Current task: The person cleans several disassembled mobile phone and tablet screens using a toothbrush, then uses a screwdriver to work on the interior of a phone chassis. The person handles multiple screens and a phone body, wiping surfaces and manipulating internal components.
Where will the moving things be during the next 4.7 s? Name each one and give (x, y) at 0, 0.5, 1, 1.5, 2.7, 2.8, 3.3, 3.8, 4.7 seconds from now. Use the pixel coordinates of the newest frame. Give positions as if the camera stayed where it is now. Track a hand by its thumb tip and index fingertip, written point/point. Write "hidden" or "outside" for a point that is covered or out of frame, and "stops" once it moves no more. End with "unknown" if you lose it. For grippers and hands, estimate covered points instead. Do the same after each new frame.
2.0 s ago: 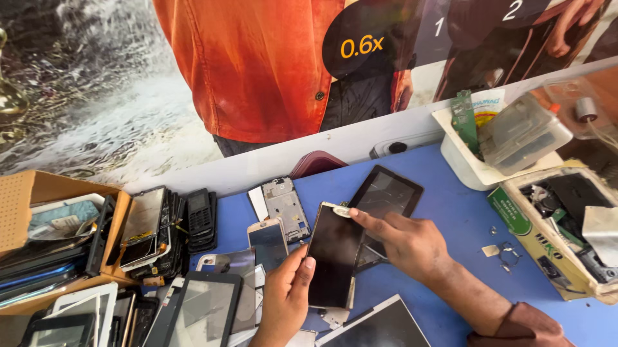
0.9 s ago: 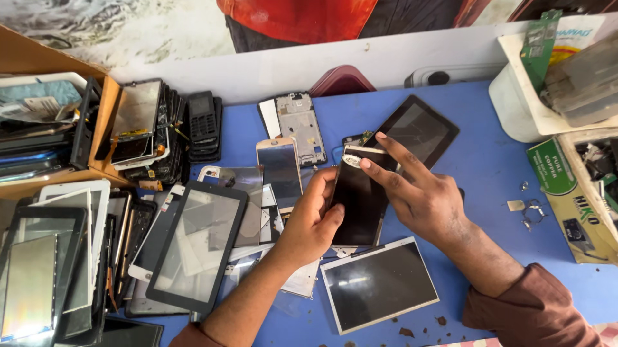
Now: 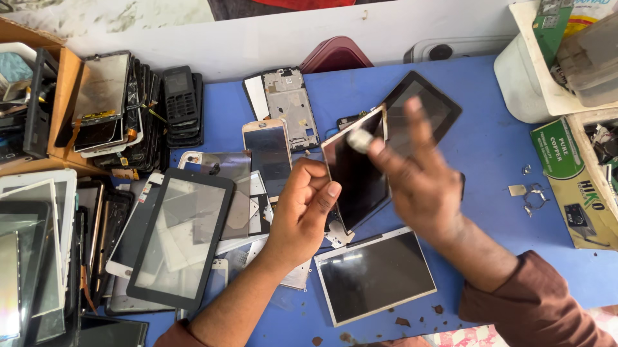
green and white toothbrush: (371, 147) (385, 135) (376, 149) (357, 159) (422, 143) (415, 147) (415, 136) stops
large dark LCD panel with worn metal edge: (357, 171) (330, 149) (322, 150) (295, 135) (158, 244) (141, 263) (152, 259) (111, 203) (63, 146)
left hand: (336, 185)/(330, 181) (299, 170)/(293, 166) (291, 164)/(286, 160) (257, 155)/(258, 143) (110, 242)/(99, 221) (98, 253)/(85, 227) (127, 234)/(92, 215) (36, 200)/(23, 187) (35, 157)/(0, 156)
right hand: (395, 156)/(376, 138) (400, 154)/(379, 132) (397, 153)/(383, 139) (372, 176)/(356, 155) (423, 153)/(421, 142) (416, 150)/(417, 141) (415, 145)/(411, 135) (412, 147)/(407, 135) (412, 147)/(405, 135)

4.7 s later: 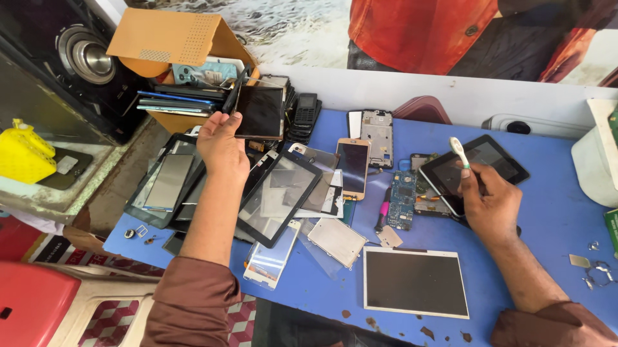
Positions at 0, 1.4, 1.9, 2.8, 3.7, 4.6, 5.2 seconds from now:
green and white toothbrush: (465, 165) (462, 163) (457, 162) (458, 163) (449, 167) (466, 172) (447, 185)
small grey phone LCD panel: (168, 181) (168, 181) (174, 170) (276, 208) (276, 209) (421, 172) (407, 183)
black-framed clear tablet touch glass: (168, 179) (168, 179) (172, 169) (277, 199) (276, 210) stops
left hand: (237, 115)/(221, 112) (194, 164)/(153, 138) (194, 187)/(163, 162) (294, 225)/(268, 202) (256, 206)/(257, 202) (407, 171)/(396, 132) (390, 177)/(390, 173)
right hand: (464, 170)/(461, 162) (459, 171)/(458, 166) (455, 173)/(453, 168) (454, 167)/(454, 166) (448, 173)/(449, 169) (444, 184)/(456, 149) (425, 196)/(433, 166)

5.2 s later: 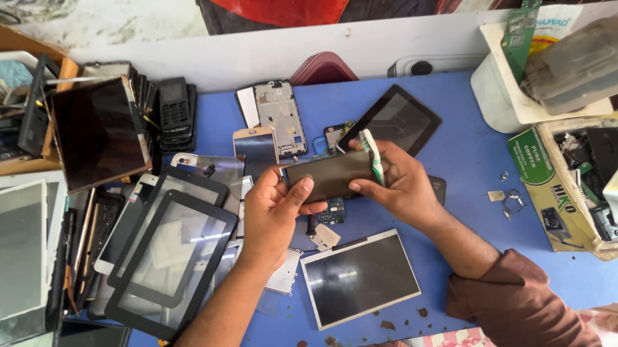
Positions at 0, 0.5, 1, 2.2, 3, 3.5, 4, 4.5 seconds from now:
green and white toothbrush: (376, 166) (379, 157) (392, 148) (424, 128) (429, 147) (417, 156) (408, 148) (409, 152)
small grey phone LCD panel: (330, 176) (328, 176) (336, 172) (312, 159) (303, 155) (317, 154) (300, 155) outside
left hand: (308, 179)/(307, 169) (307, 179)/(306, 168) (287, 173)/(312, 164) (262, 170)/(285, 159) (256, 164)/(273, 159) (264, 166)/(288, 160) (244, 169)/(266, 162) outside
right hand: (354, 185)/(354, 145) (355, 174)/(356, 166) (374, 156)/(378, 170) (407, 140)/(402, 143) (471, 127)/(413, 182) (439, 138)/(405, 186) (400, 148)/(397, 139) (409, 143)/(402, 145)

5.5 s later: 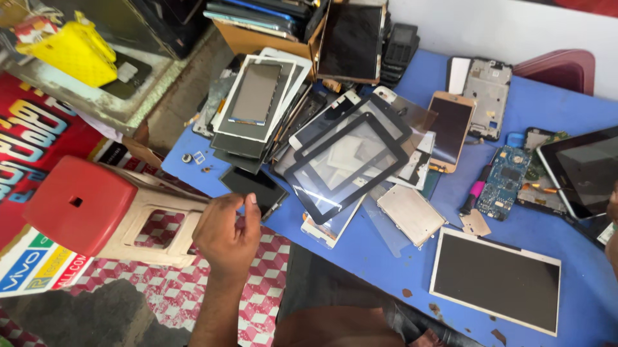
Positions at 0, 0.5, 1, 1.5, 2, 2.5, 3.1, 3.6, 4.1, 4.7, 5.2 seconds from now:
green and white toothbrush: hidden hidden hidden (617, 189) (602, 200) outside (596, 182) (586, 181) (597, 180) (511, 169) (527, 182)
black-framed clear tablet touch glass: (347, 167) (347, 167) (347, 167) (347, 167) (347, 167) (355, 171) (439, 175) (535, 128) (532, 109) (495, 92) (454, 105)
black smartphone screen: (254, 188) (255, 204) (268, 207) (260, 196) (260, 188) (260, 188) (260, 188) hidden hidden hidden hidden
left hand: (253, 192)/(246, 192) (267, 242)/(261, 218) (227, 218)/(225, 205) (231, 203)/(224, 194) (228, 201)/(205, 187) (364, 223)/(335, 146) (458, 185)/(468, 145) (545, 125)/(574, 116) (522, 123)/(554, 102) (505, 123)/(513, 104) (502, 126)/(522, 99)

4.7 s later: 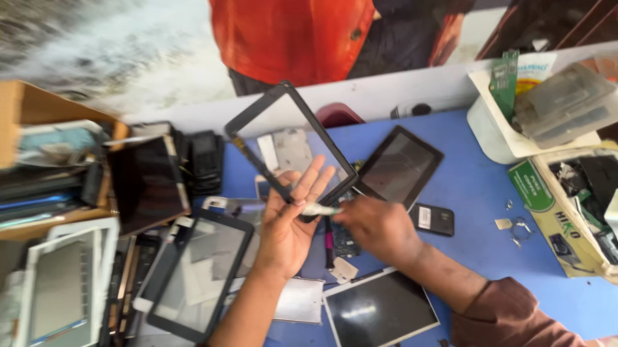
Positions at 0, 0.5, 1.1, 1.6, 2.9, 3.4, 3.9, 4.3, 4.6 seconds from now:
green and white toothbrush: (336, 210) (352, 213) (359, 209) (351, 222) (384, 193) (360, 215) (374, 205) (359, 219) (357, 221)
black-framed clear tablet touch glass: (291, 150) (270, 173) (275, 176) (277, 171) (282, 196) (293, 194) (305, 192) (274, 183) (286, 168)
left hand: (300, 197)/(299, 174) (300, 200)/(304, 164) (305, 201)/(307, 163) (305, 203)/(312, 166) (290, 200)/(299, 176) (282, 203)/(288, 180) (300, 207)/(306, 181) (305, 207)/(312, 175) (311, 202)/(323, 172)
right hand: (352, 218)/(348, 210) (358, 218)/(365, 209) (360, 217)/(369, 208) (365, 221)/(372, 208) (388, 205)/(385, 186) (378, 221)/(379, 212) (384, 211)/(391, 206) (376, 212)/(387, 207) (380, 214)/(380, 214)

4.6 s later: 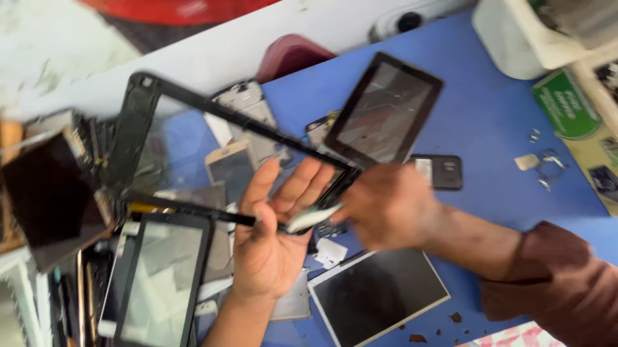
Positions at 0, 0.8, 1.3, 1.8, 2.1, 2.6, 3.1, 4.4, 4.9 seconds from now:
green and white toothbrush: (330, 212) (356, 185) (364, 154) (364, 200) (345, 198) (351, 193) (371, 150) (388, 131) (396, 127)
black-framed clear tablet touch glass: (227, 156) (226, 145) (291, 167) (273, 161) (276, 156) (293, 169) (314, 174) (318, 179) (339, 177)
left hand: (254, 211)/(269, 161) (254, 218)/(281, 167) (281, 213)/(270, 157) (266, 200)/(263, 160) (268, 195)/(266, 164) (282, 199)/(286, 180) (291, 198)/(295, 175) (302, 200)/(305, 182) (329, 211)/(329, 188)
right hand: (359, 197)/(359, 199) (360, 180)/(368, 182) (373, 164)/(377, 167) (363, 204)/(375, 184) (343, 207)/(368, 190) (355, 202)/(389, 189) (366, 173)/(395, 165) (388, 134)/(405, 139) (400, 130)/(400, 131)

